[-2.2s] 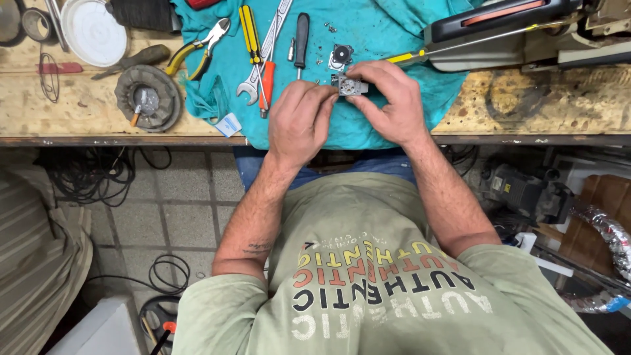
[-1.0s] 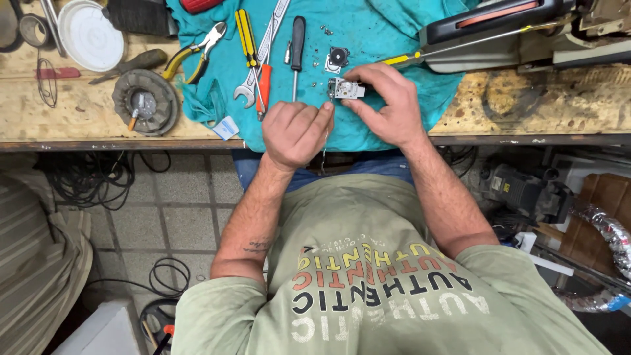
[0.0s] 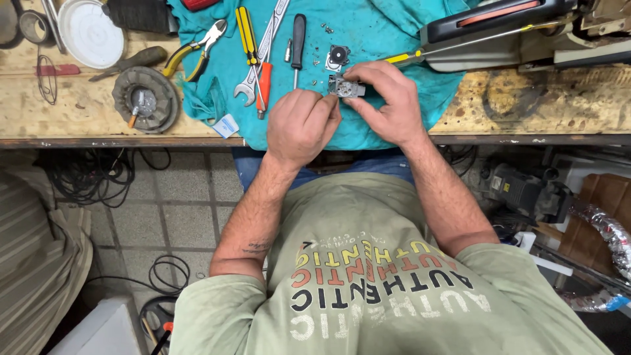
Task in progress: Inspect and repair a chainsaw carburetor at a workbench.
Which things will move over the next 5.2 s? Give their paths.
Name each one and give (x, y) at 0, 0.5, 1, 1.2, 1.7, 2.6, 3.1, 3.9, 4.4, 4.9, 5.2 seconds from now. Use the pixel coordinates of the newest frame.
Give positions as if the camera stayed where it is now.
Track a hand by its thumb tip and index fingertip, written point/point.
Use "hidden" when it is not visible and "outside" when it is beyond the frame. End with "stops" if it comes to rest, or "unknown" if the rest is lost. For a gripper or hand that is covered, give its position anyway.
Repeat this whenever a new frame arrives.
left hand: (334, 99)/(333, 96) (335, 96)/(331, 92) (322, 93)/(323, 90) (320, 94)/(324, 87) (329, 97)/(330, 86) (332, 89)/(340, 84) (334, 97)/(340, 89) (319, 88)/(322, 80) (319, 85)/(325, 75) (308, 93)/(294, 97) (311, 94)/(291, 90)
right hand: (348, 101)/(349, 76) (346, 101)/(346, 76) (347, 104)/(349, 75) (348, 105)/(350, 77) (349, 105)/(348, 76) (348, 97)/(348, 78) (351, 101)/(348, 82) (359, 92)/(351, 72) (367, 80)/(355, 69) (362, 105)/(359, 74) (350, 112)/(351, 84)

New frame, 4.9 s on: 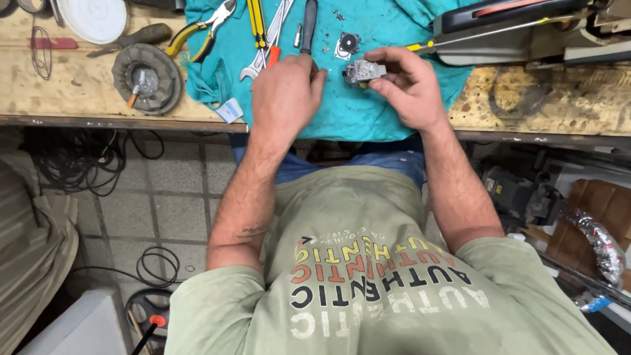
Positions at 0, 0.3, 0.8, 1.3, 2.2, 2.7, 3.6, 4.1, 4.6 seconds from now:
small silver metal carburetor: (364, 72) (357, 77) (356, 78) (356, 78) (359, 85) (361, 86) (364, 86) (366, 82) (367, 79)
left hand: (320, 73)/(306, 76) (322, 75)/(303, 69) (334, 79)/(335, 67) (334, 81)/(333, 71) (336, 85)/(336, 75) (333, 86)/(342, 72) (338, 86)/(344, 73) (338, 80)/(343, 69) (341, 83)/(347, 65)
right hand: (374, 88)/(374, 55) (363, 94)/(366, 63) (361, 94)/(365, 64) (358, 95)/(362, 65) (362, 101)/(367, 74) (364, 104)/(370, 67) (365, 104)/(371, 74) (368, 99)/(371, 70) (378, 85)/(378, 61)

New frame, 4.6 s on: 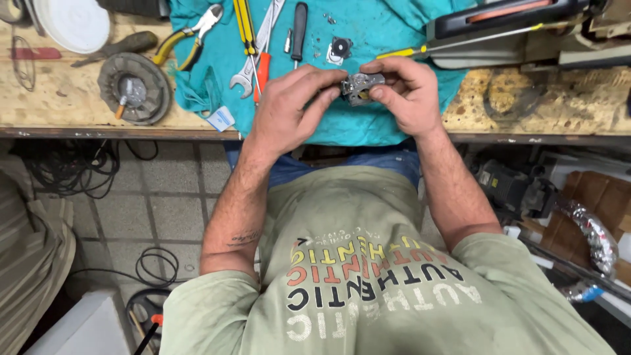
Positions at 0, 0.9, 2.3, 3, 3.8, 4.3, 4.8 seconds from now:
small silver metal carburetor: (362, 88) (375, 80) (413, 121) (383, 70) (378, 77) (372, 84) (378, 79)
left hand: (335, 93)/(341, 75) (345, 94)/(339, 82) (377, 140)/(380, 135) (335, 93)/(343, 85) (351, 93)/(354, 77) (352, 102)/(354, 91) (349, 92)/(346, 82)
right hand: (373, 93)/(372, 68) (382, 86)/(392, 55) (424, 131)/(421, 85) (389, 78)/(402, 59) (387, 77)/(392, 61) (386, 75)/(383, 62) (391, 74)/(388, 57)

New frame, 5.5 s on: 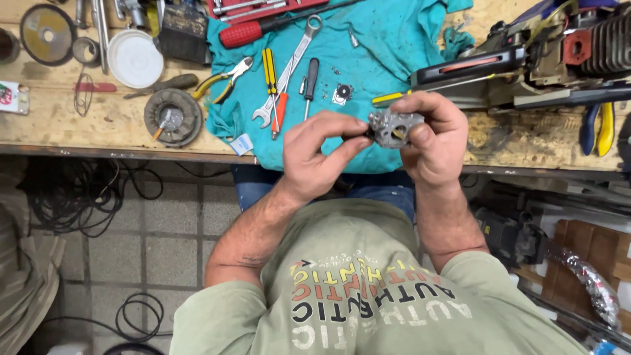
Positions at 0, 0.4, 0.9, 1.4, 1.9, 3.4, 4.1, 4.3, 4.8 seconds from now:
small silver metal carburetor: (394, 129) (397, 123) (422, 125) outside outside (594, 333) outside outside outside
left hand: (367, 139)/(364, 127) (367, 130)/(364, 117) (384, 135)/(384, 121) outside (469, 327)/(509, 335) (431, 254)/(446, 266) outside outside (435, 334)/(486, 347)
right hand: (417, 130)/(400, 107) (411, 135)/(402, 101) (451, 140)/(430, 100) outside outside outside outside outside outside

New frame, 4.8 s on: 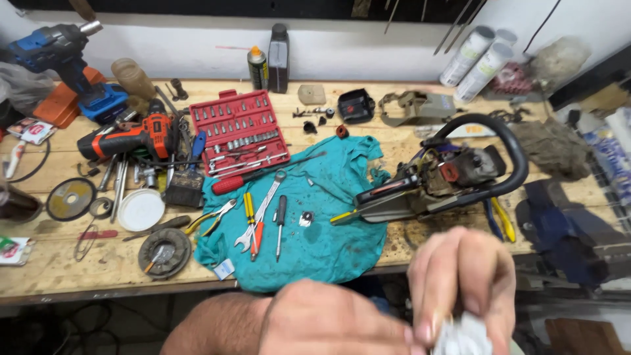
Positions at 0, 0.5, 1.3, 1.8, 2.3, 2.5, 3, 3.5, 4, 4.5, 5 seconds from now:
small silver metal carburetor: (461, 337) (355, 224) (344, 248) (330, 236) (316, 251) (324, 257) (320, 251) (323, 246) (338, 253) stops
left hand: (369, 353)/(398, 352) (339, 243)/(333, 207) (336, 259)/(327, 234) (322, 254)/(313, 228) (317, 262)/(317, 237) (321, 263)/(326, 248) (322, 258)/(321, 243) (323, 256)/(315, 233) (335, 265)/(326, 240) stops
right hand: outside/(476, 304) (358, 243)/(385, 220) (343, 259)/(365, 239) (335, 251)/(349, 220) (354, 253)/(359, 229) (358, 254)/(361, 235) (356, 256)/(359, 239) (326, 256)/(330, 234) (343, 257)/(343, 239) (339, 262)/(342, 240) (338, 264)/(342, 245)

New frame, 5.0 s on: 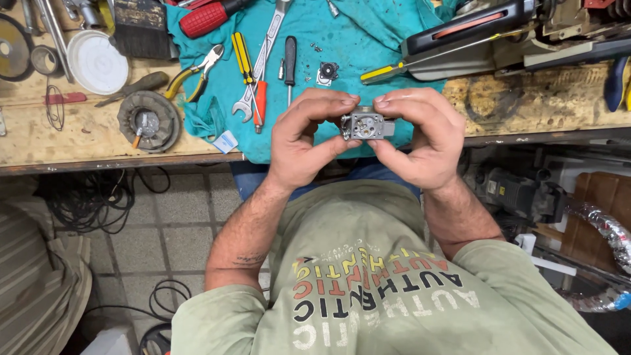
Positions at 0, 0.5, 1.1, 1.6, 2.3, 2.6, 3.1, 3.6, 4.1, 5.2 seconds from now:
small silver metal carburetor: (367, 126) (365, 129) (368, 136) (367, 134) (344, 106) (336, 109) (317, 128) (322, 130) (315, 128) (321, 129)
teal cloth rag: (317, 68) (317, 68) (317, 68) (317, 68) (317, 68) (312, 74) (307, 91) (308, 87) (309, 82) (313, 83)
left hand: (360, 141)/(350, 104) (357, 145)/(346, 108) (360, 150)/(350, 117) (359, 149)/(349, 116) (262, 158)/(266, 169) (298, 169)/(269, 151) (282, 186)/(269, 191) (317, 137)/(313, 129) (306, 147)/(303, 142) (317, 140)/(313, 137)
right hand: (367, 137)/(379, 107) (366, 137)/(377, 107) (369, 144)/(380, 114) (368, 143)/(381, 111) (344, 117)/(348, 94) (336, 122)/(341, 100) (320, 137)/(320, 117) stops

